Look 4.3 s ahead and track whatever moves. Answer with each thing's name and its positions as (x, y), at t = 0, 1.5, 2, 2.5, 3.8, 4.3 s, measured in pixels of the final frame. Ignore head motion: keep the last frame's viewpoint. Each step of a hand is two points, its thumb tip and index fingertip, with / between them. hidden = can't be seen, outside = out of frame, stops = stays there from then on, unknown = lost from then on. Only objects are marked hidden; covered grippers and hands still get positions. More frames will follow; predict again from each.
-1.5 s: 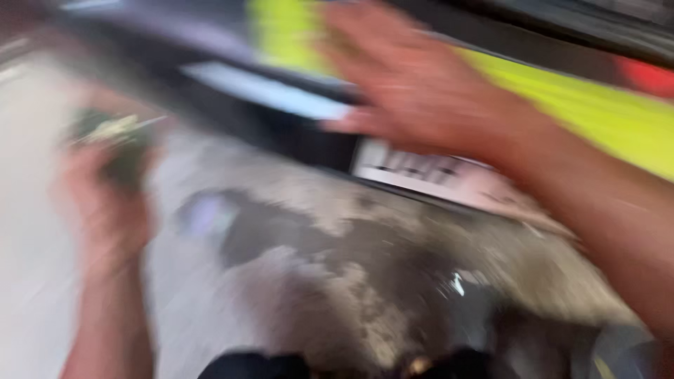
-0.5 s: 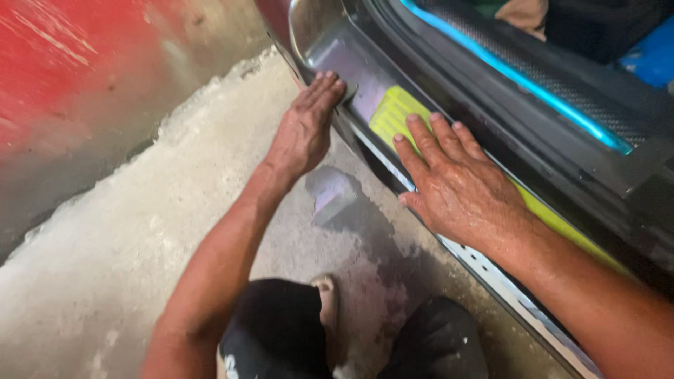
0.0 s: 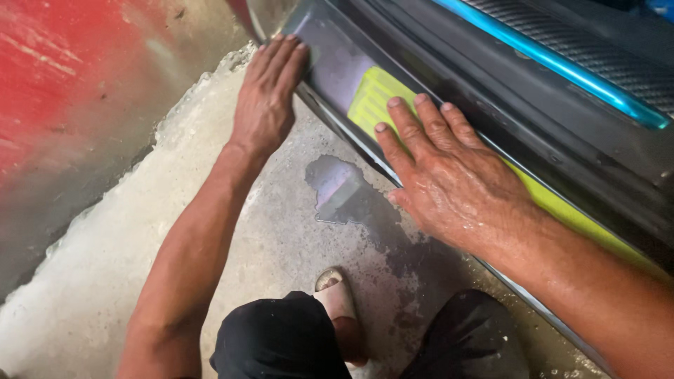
left hand: (279, 70)/(300, 44) (267, 38)/(276, 10) (265, 34)/(271, 5) unknown
right hand: (391, 193)/(381, 128) (383, 198)/(374, 134) (380, 199)/(369, 137) (383, 201)/(373, 137) (393, 194)/(384, 133) (395, 194)/(383, 132)

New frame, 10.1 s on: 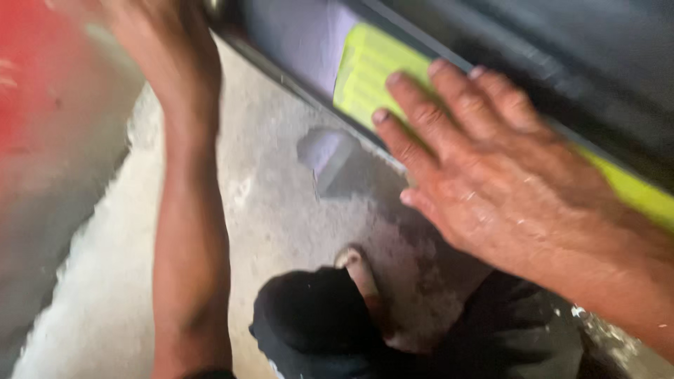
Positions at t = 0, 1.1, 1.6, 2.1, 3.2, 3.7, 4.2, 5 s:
right hand: (407, 195)/(392, 115) (406, 198)/(393, 120) (436, 183)/(426, 100) (441, 180)/(434, 94) (437, 179)/(429, 91) (427, 180)/(417, 93) (427, 178)/(416, 88) (558, 118)/(568, 17)

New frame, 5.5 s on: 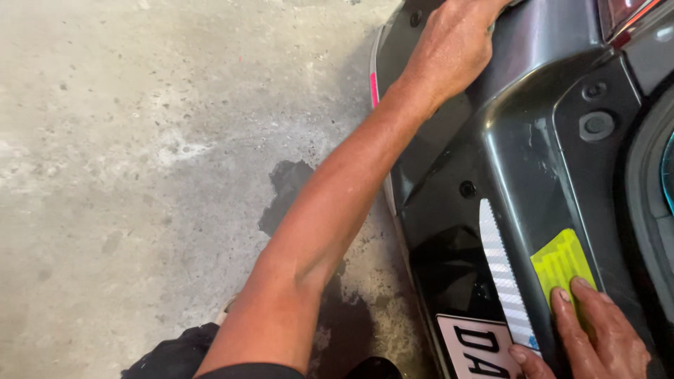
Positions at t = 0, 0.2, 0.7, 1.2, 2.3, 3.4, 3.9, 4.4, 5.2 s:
dark green sanding pad: (512, 3) (510, 87) (454, 160) (482, 143) (466, 133) (489, 98) hidden hidden hidden
left hand: (474, 39)/(506, 12) (477, 83)/(517, 55) (428, 163)/(453, 139) (432, 168)/(462, 154) (447, 148)/(459, 121) (466, 101)/(486, 69) (450, 49)/(448, 60) (466, 89)/(485, 78) (453, 149)/(486, 145)
right hand: (519, 346)/(558, 299) (511, 342)/(550, 293) (514, 345)/(553, 295) (520, 353)/(559, 300) (515, 353)/(560, 304) (512, 349)/(550, 294) (505, 346)/(544, 293) (502, 348)/(539, 292) (490, 337)/(524, 278)

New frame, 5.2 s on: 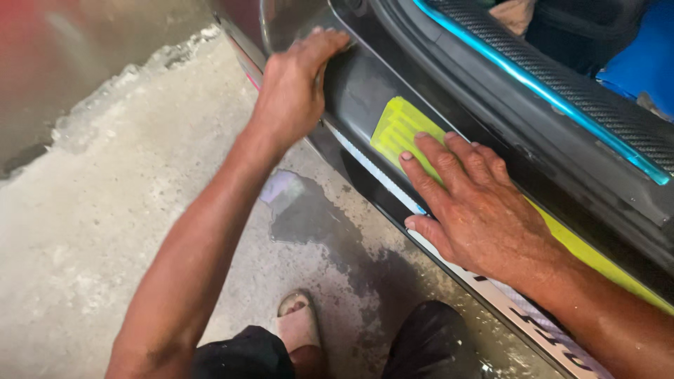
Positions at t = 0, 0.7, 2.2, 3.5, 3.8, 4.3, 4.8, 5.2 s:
dark green sanding pad: hidden (339, 40) (331, 129) (317, 82) (315, 86) (340, 127) (363, 137) (338, 133)
left hand: (323, 85)/(344, 62) (333, 73)/(354, 39) (337, 133)/(330, 123) (327, 95)/(319, 84) (324, 98)/(317, 91) (344, 135)/(336, 126) (364, 140)/(354, 132) (338, 130)/(330, 122)
right hand: (407, 222)/(408, 155) (403, 222)/(405, 157) (455, 222)/(454, 153) (457, 223)/(456, 156) (459, 225)/(457, 158) (451, 220)/(455, 154) (450, 222)/(449, 154) (455, 218)/(452, 151)

